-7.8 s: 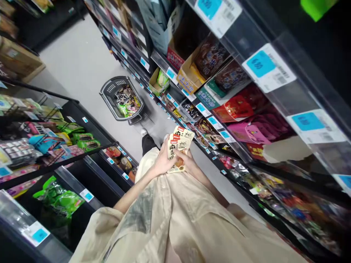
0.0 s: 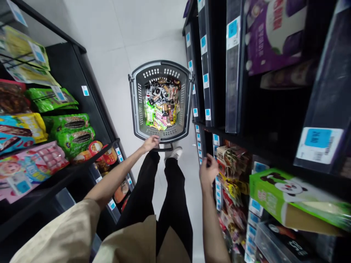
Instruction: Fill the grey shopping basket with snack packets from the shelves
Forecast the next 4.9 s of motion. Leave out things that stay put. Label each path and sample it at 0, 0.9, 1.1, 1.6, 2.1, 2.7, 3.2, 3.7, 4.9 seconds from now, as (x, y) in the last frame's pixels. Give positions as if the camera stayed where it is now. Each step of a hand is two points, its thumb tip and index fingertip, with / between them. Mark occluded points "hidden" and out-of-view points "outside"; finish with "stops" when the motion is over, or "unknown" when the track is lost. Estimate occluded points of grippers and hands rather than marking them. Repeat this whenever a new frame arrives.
bunch of white snack packets with green trim: hidden hidden (171, 95) (153, 201) outside outside outside outside outside
left hand: (159, 143)/(160, 139) (182, 96)/(179, 93) (171, 96)/(169, 92) (150, 188)/(152, 176) outside unknown
right hand: (206, 158)/(207, 155) (175, 156)/(174, 156) (171, 155)/(170, 156) (200, 171)/(179, 170) outside outside outside outside outside

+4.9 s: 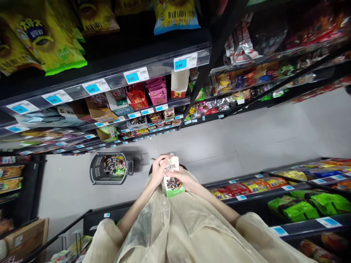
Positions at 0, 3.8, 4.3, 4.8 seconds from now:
left hand: (167, 156)/(170, 157) (173, 119)/(172, 115) (172, 118)/(170, 114) (175, 118)/(171, 115)

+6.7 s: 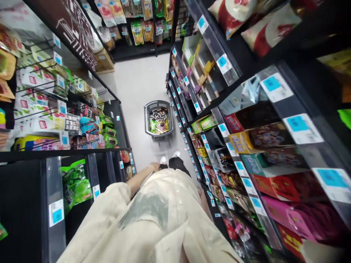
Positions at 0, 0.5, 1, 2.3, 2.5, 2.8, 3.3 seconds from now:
bunch of bright green snack packets: (153, 126) (153, 126) (153, 126) (154, 124) (157, 125) (159, 121) (158, 110)

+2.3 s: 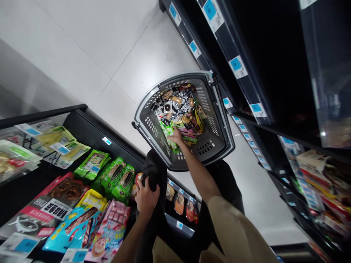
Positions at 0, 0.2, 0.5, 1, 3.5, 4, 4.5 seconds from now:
bunch of bright green snack packets: (171, 135) (183, 146) (200, 179) hidden hidden hidden hidden
right hand: (167, 137)/(169, 129) (181, 148)/(180, 142) (201, 185)/(196, 168) unknown

